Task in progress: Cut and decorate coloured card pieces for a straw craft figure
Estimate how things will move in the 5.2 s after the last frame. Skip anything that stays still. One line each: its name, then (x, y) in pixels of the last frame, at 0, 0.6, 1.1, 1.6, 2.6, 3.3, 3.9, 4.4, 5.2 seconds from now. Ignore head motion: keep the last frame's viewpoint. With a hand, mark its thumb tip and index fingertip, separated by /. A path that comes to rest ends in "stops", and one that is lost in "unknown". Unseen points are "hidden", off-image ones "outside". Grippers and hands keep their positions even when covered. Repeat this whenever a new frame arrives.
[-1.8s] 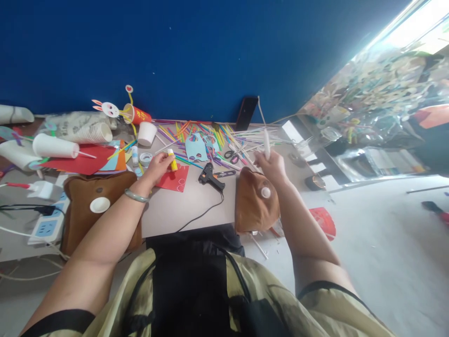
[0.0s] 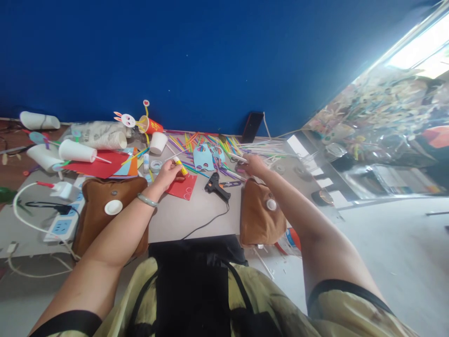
yellow glue stick: (181, 168) (179, 149) (174, 134) stops
white marker pen: (239, 158) (237, 151) (192, 159) (200, 170) (193, 170) hidden hidden hidden hidden
black-handled scissors: (235, 158) (235, 158) (235, 158) (235, 158) (235, 158) (235, 158) (235, 158) (236, 156) (248, 154)
left hand: (185, 164)/(180, 164) (184, 165)/(181, 161) (191, 171)/(188, 173) (182, 161)/(183, 165) (186, 163)/(185, 166) (185, 177)/(190, 174) (189, 183)/(183, 171) (184, 177)/(186, 173) (181, 169)/(184, 169)
right hand: (240, 168)/(242, 164) (232, 167)/(234, 166) (190, 173)/(192, 170) (203, 173)/(208, 176) (195, 173)/(200, 178) (237, 168)/(237, 162) (260, 173)/(256, 173) (236, 155)/(242, 155) (247, 156)/(250, 150)

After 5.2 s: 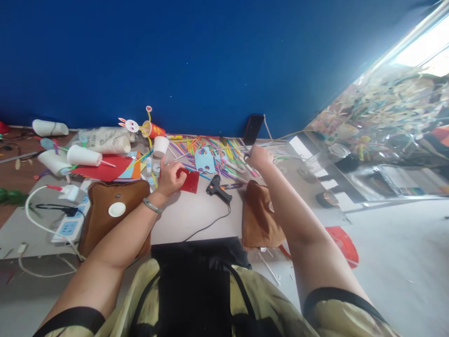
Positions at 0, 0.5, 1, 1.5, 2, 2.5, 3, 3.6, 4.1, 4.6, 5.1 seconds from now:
red card sheet with white drawings: (185, 181) (186, 170) (189, 179) (190, 172) (194, 159) (188, 157) (180, 154) (169, 150) (172, 152) stops
black-handled scissors: (248, 156) (219, 157) (215, 154) (211, 151) (223, 148) (218, 154) (205, 163) (193, 169) stops
green straw: hidden (210, 180) (201, 187) (191, 195) stops
left hand: (182, 172)/(185, 172) (177, 163)/(177, 162) (186, 169)/(186, 168) (181, 163)/(180, 162) (186, 168)/(181, 159) (200, 173)/(203, 172) unknown
right hand: (248, 158)/(250, 152) (207, 161)/(214, 162) unknown

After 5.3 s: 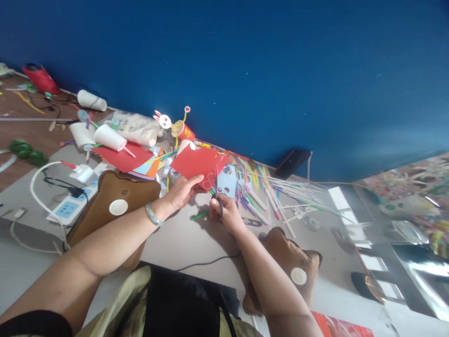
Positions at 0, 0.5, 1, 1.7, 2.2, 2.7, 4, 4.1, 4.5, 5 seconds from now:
red card sheet with white drawings: (199, 165) (200, 163) (200, 162) (201, 160) (203, 164) (202, 162) (208, 164) (208, 166) (207, 164) (209, 174)
left hand: (205, 175)/(205, 177) (204, 174)/(204, 177) (203, 172)/(203, 175) (201, 170)/(201, 173) (200, 167)/(201, 171) (198, 166)/(200, 165) (207, 178)/(204, 182) (205, 177)/(203, 181) (203, 176)/(202, 182) (203, 181)/(200, 186)
right hand: (208, 198)/(214, 210) (209, 198)/(214, 210) (208, 198)/(215, 210) (207, 200)/(216, 210) (205, 202)/(215, 211) (204, 203)/(214, 213) (203, 202)/(214, 209) (202, 202)/(214, 209) stops

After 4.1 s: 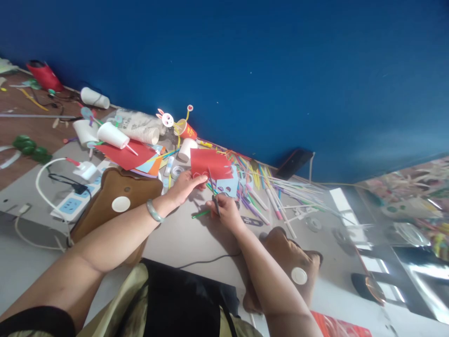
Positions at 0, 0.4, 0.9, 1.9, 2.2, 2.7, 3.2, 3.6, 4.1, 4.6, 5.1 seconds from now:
red card sheet with white drawings: (210, 165) (210, 163) (211, 173) (212, 172) (211, 173) (212, 174) (213, 176) (214, 177) (216, 179) stops
left hand: (208, 176)/(206, 180) (206, 175)/(204, 180) (205, 179)/(202, 185) (205, 181)/(202, 186) (206, 181)/(203, 186) (207, 182)/(202, 189) (206, 184)/(201, 189) (207, 183)/(201, 188) (208, 183)/(201, 190) (207, 184)/(201, 190) (206, 179)/(204, 185)
right hand: (204, 200)/(215, 208) (205, 202)/(216, 210) (205, 204)/(215, 213) (206, 204)/(218, 213) (206, 205)/(218, 213) (207, 205)/(218, 213) (208, 207)/(220, 216) stops

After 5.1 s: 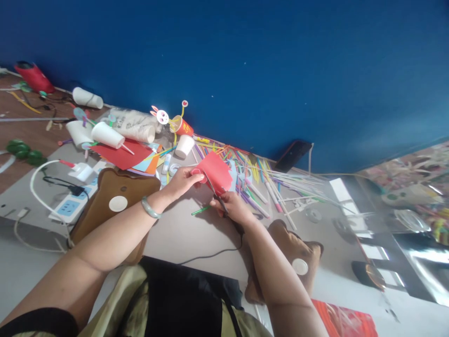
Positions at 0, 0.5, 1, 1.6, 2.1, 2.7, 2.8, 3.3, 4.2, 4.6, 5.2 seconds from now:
red card sheet with white drawings: (215, 173) (218, 178) (227, 176) (220, 175) stops
black-handled scissors: (215, 193) (214, 193) (214, 194) (215, 195) (232, 187) (230, 189) (232, 187) (240, 185) (230, 186) (212, 195) (234, 185)
small red card cutout: hidden hidden hidden (203, 185) (206, 192) (207, 197) (208, 195) (215, 189) (208, 186) (201, 177) (210, 186)
left hand: (204, 175)/(202, 182) (204, 180)/(200, 187) (206, 184)/(203, 189) (206, 184)/(202, 191) (209, 200)/(204, 202) (209, 206)/(205, 206) (210, 203)/(205, 204) (212, 185)/(208, 191) (212, 184)/(207, 186) (205, 172)/(202, 174) (213, 192)/(213, 180)
right hand: (207, 202)/(220, 213) (208, 205)/(219, 208) (208, 204)/(223, 211) (207, 204)/(220, 210) (213, 195)/(222, 191) (212, 195)/(220, 191) (213, 194)/(221, 190) (224, 188)/(230, 188) (213, 190)/(219, 190) (202, 200)/(208, 206) (214, 192)/(224, 189)

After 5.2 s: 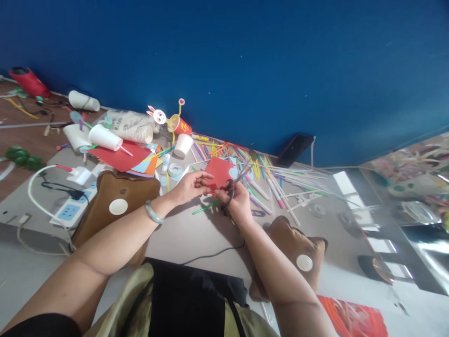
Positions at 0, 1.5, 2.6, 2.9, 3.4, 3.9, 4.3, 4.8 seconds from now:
black-handled scissors: (234, 183) (213, 193) (214, 197) (218, 195) (217, 185) (221, 181) (230, 179) (234, 185)
small red card cutout: (210, 185) (207, 176) (202, 178) (203, 179) (207, 191) (209, 190) (212, 190) (216, 189)
left hand: (213, 191)/(213, 179) (202, 175)/(201, 175) (201, 178)/(200, 181) (198, 175)/(197, 177) (200, 196)/(202, 198) (191, 189)/(191, 188) (193, 186)/(195, 187) (213, 186)/(210, 186)
right hand: (214, 190)/(224, 187) (206, 201)/(219, 209) (205, 201)/(221, 212) (209, 195)/(222, 206) (219, 190)/(219, 185) (225, 188)/(226, 182) (229, 182)/(230, 180) (217, 190)/(223, 187)

